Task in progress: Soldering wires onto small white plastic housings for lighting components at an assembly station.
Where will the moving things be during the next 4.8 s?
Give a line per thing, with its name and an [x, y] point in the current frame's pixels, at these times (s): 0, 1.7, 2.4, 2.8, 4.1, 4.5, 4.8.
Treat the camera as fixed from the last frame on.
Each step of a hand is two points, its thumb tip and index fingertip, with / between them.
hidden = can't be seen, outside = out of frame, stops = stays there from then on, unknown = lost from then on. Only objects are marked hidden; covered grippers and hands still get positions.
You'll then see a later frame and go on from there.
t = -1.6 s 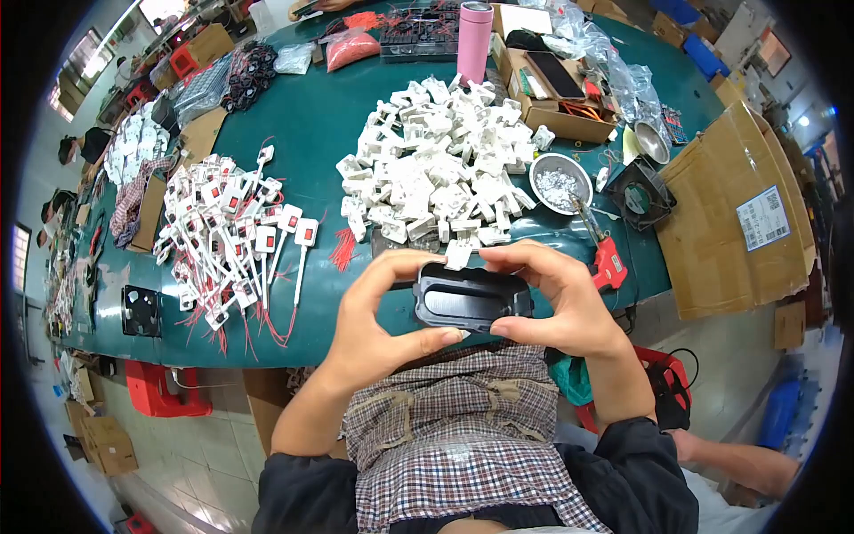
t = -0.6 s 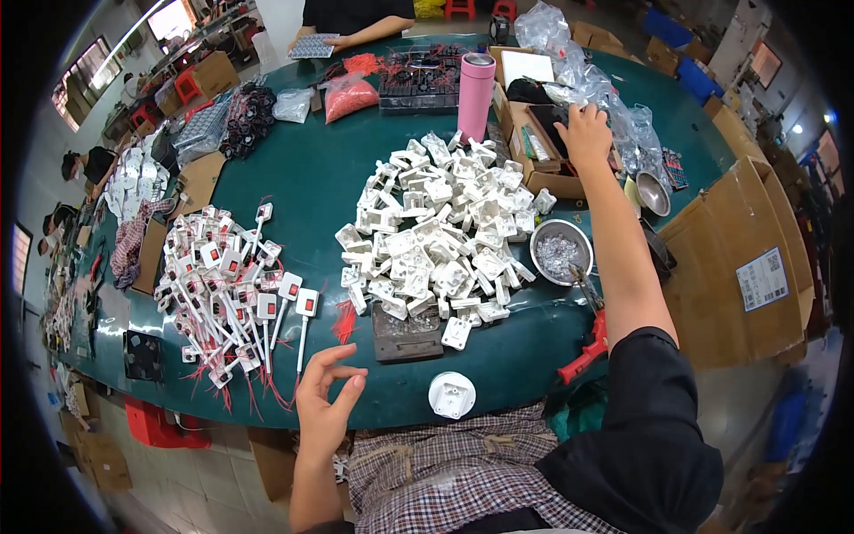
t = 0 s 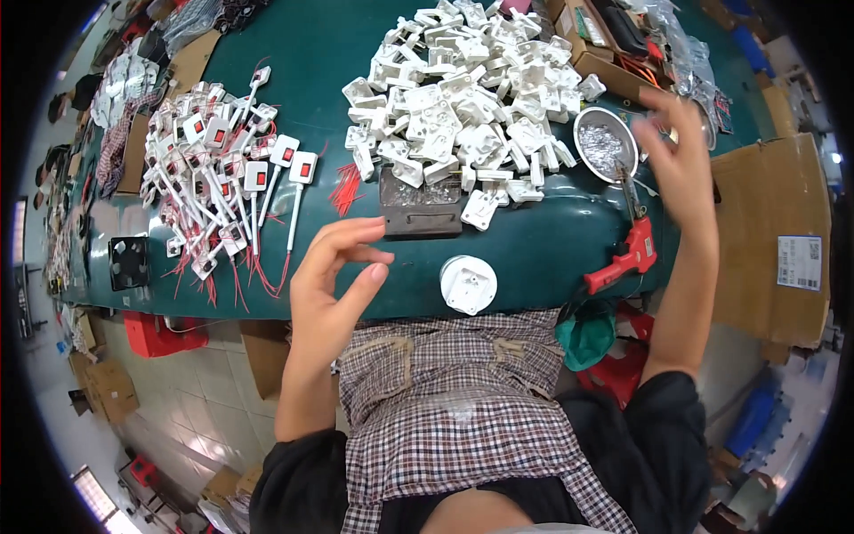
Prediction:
red soldering gun: [639, 244] [632, 242] [625, 234] [636, 234] [633, 313] [631, 306] [633, 306]
white switch housing with stem and red wires: [284, 151] [284, 151] [284, 151] [284, 151] [284, 151] [274, 162] [248, 173]
right hand: [624, 118]/[634, 90] [584, 245]/[617, 260] [585, 243]/[619, 252] [617, 244]/[634, 257] [590, 350]/[604, 297] [586, 346]/[601, 293] [587, 344]/[601, 291]

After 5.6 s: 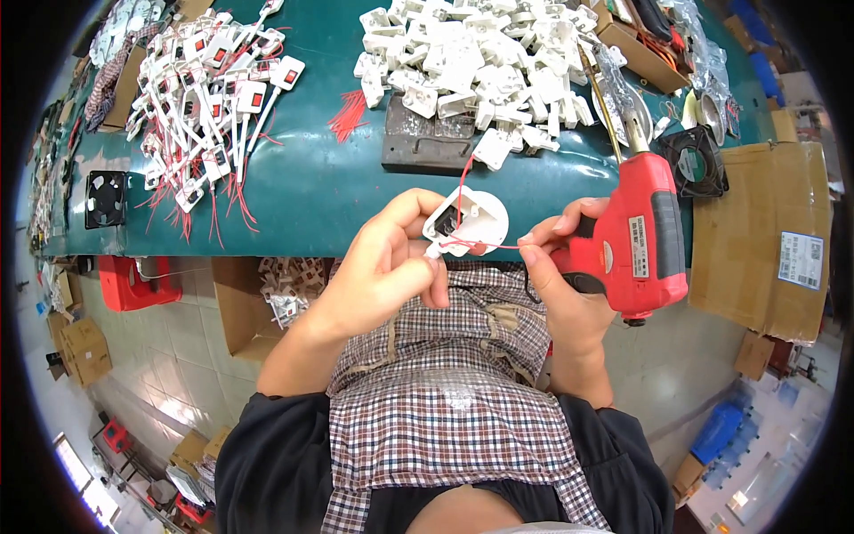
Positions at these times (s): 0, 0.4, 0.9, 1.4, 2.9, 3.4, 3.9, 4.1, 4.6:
red soldering gun: [643, 230] [594, 250] [630, 296] [608, 363] [605, 360] [600, 357] [615, 360] [613, 358] [635, 271]
white switch housing with stem and red wires: [451, 222] [432, 255] [431, 229] [443, 229] [447, 227] [447, 225] [443, 220] [442, 221] [443, 211]
left hand: [442, 256]/[455, 220] [467, 275]/[444, 242] [456, 232]/[432, 215] [465, 231]/[446, 213] [472, 232]/[450, 216] [471, 231]/[450, 215] [470, 230]/[448, 212] [471, 230]/[447, 212] [467, 226]/[447, 204]
right hand: [519, 255]/[574, 202] [493, 271]/[528, 237] [565, 323]/[582, 263] [551, 378]/[554, 360] [553, 370]/[556, 356] [551, 367]/[554, 354] [555, 372]/[561, 351] [555, 371]/[563, 351] [556, 287]/[576, 248]

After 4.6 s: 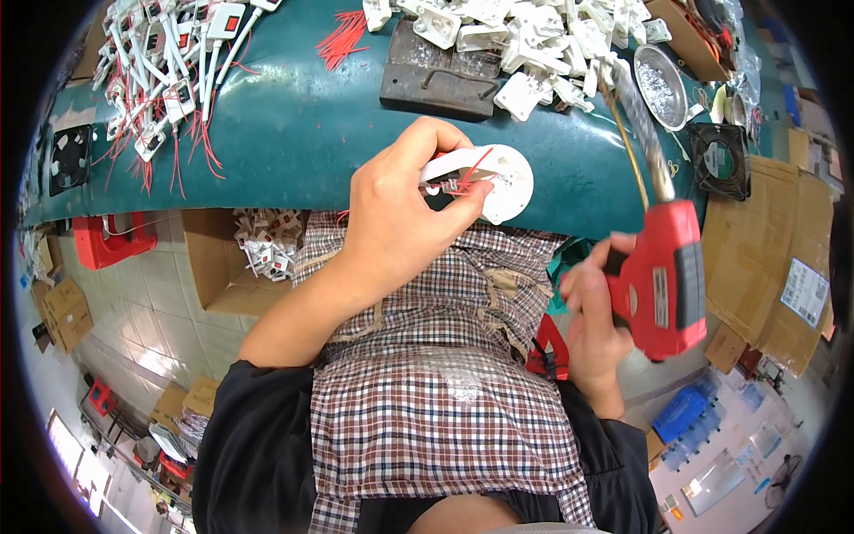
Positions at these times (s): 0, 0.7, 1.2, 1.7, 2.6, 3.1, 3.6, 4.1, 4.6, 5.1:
red soldering gun: [667, 274] [678, 211] [623, 213] [592, 216] [634, 360] [626, 348] [624, 349] [633, 353] [627, 351] [657, 355]
white switch housing with stem and red wires: [456, 164] [469, 153] [462, 154] [462, 167] [467, 167] [470, 171] stops
left hand: [483, 185]/[461, 156] [490, 187]/[483, 140] [489, 205]/[488, 185] [481, 203]/[473, 200] [483, 204]/[481, 198] [485, 207]/[482, 201] [487, 212]/[485, 203] stops
right hand: [578, 272]/[607, 232] [541, 200]/[589, 155] [516, 213]/[559, 185] [518, 222]/[563, 197] [574, 366]/[585, 345] [571, 351]/[588, 330] [579, 346]/[596, 339] [582, 351]/[600, 336] [578, 350]/[597, 338] [595, 355]/[608, 336]

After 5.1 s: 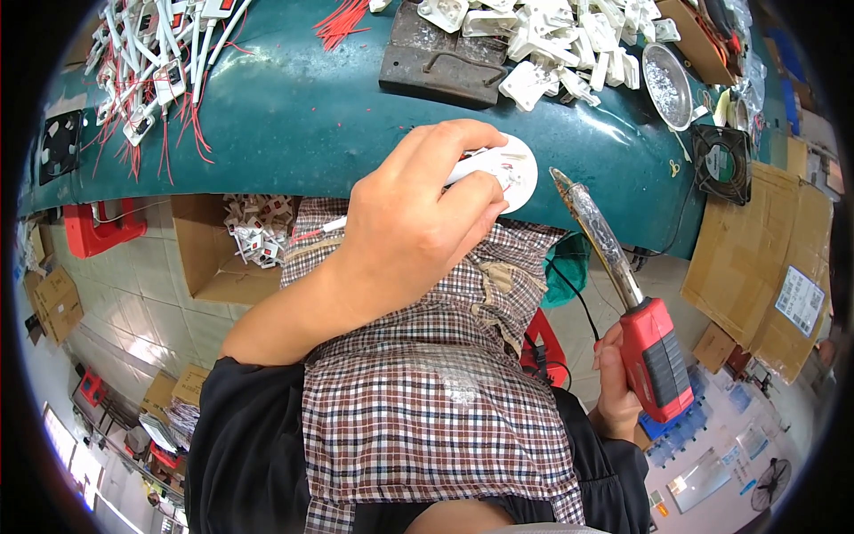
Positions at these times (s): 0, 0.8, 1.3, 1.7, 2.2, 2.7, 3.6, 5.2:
red soldering gun: [654, 354] [692, 277] [621, 105] [611, 90] [642, 234] [518, 229] [583, 203] [646, 195]
white switch housing with stem and red wires: [471, 163] [451, 148] [198, 247] [203, 243] hidden hidden hidden hidden
white plastic housing base: [508, 176] [521, 183] [210, 252] [222, 248] hidden hidden hidden hidden
white switch housing with stem and red wires: outside outside outside outside outside outside [419, 135] [476, 165]
white plastic housing base: hidden hidden hidden hidden [556, 164] [541, 173] [510, 190] [523, 187]
left hand: [487, 204]/[487, 193] [495, 198]/[476, 185] [192, 213]/[199, 224] [208, 230]/[205, 244] [240, 29]/[233, 22] outside [440, 179]/[438, 134] [487, 202]/[487, 156]
right hand: [591, 352]/[604, 332] [637, 256]/[642, 241] [589, 118]/[636, 103] [587, 108]/[627, 86] [536, 195]/[591, 181] [487, 215]/[544, 193] [507, 211]/[572, 176] [525, 190]/[585, 140]

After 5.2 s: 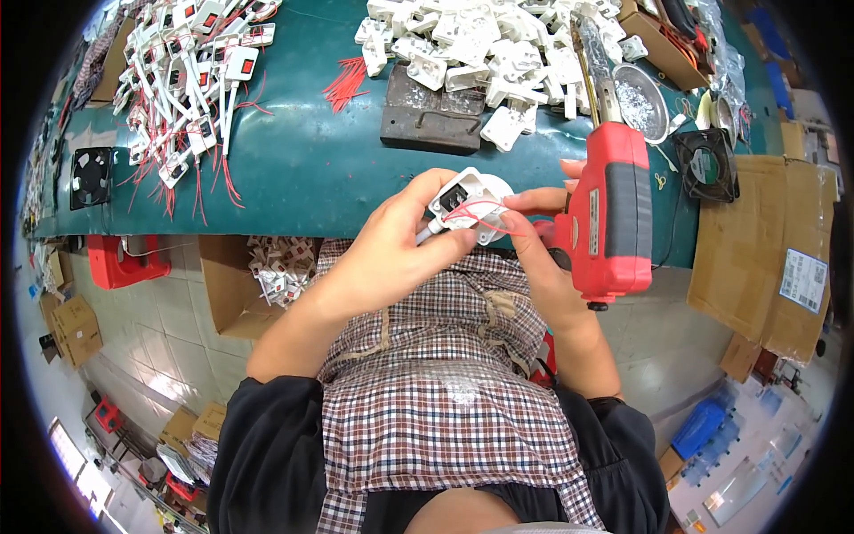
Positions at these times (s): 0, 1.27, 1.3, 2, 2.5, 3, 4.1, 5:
red soldering gun: [612, 207] [569, 203] [569, 204] [577, 199] [577, 196] [650, 302] [606, 348] [606, 349]
white switch housing with stem and red wires: [462, 202] [444, 236] [444, 237] [457, 256] [450, 252] [447, 217] [458, 216] [460, 214]
left hand: [474, 231]/[474, 193] [471, 248]/[469, 220] [471, 247]/[468, 219] [472, 257]/[474, 231] [474, 248]/[468, 227] [463, 213]/[454, 204] stops
right hand: [507, 219]/[553, 168] [494, 254]/[514, 203] [493, 254]/[514, 202] [499, 253]/[524, 199] [502, 249]/[525, 199] [581, 314]/[611, 265] [548, 355]/[574, 326] [551, 349]/[567, 336]

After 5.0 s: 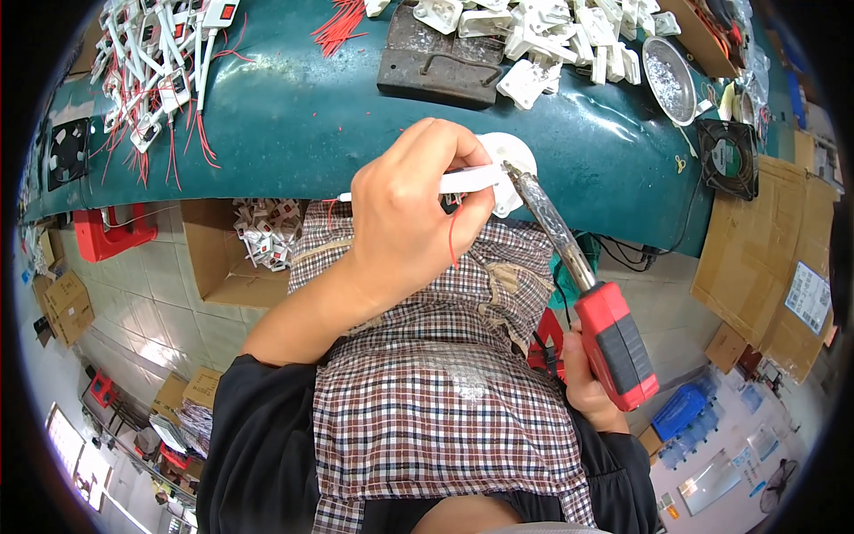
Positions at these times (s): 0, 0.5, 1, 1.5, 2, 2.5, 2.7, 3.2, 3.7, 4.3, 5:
red soldering gun: [615, 340] [613, 338] [614, 337] [617, 338] [617, 333] [660, 331] [672, 287] [615, 263] [619, 211] [598, 216] [656, 368]
white switch housing with stem and red wires: [470, 179] [473, 178] [472, 175] [467, 169] [468, 167] [462, 167] [466, 165] [466, 177] [460, 144] [456, 143] [463, 139]
left hand: [478, 182]/[470, 164] [481, 182]/[474, 164] [482, 179]/[474, 162] [481, 175]/[471, 161] [484, 172]/[473, 161] [481, 173]/[470, 159] [484, 173]/[471, 156] [480, 187]/[467, 163] [459, 182]/[498, 166] [481, 192]/[481, 185] [476, 188]/[475, 182]
right hand: [556, 334]/[575, 322] [553, 338]/[571, 326] [553, 337]/[564, 329] [554, 337]/[564, 328] [554, 336]/[566, 324] [574, 330]/[600, 300] [527, 292]/[601, 236] [487, 227]/[545, 194] [517, 198]/[583, 166] [522, 211]/[570, 185] [581, 370]/[601, 335]

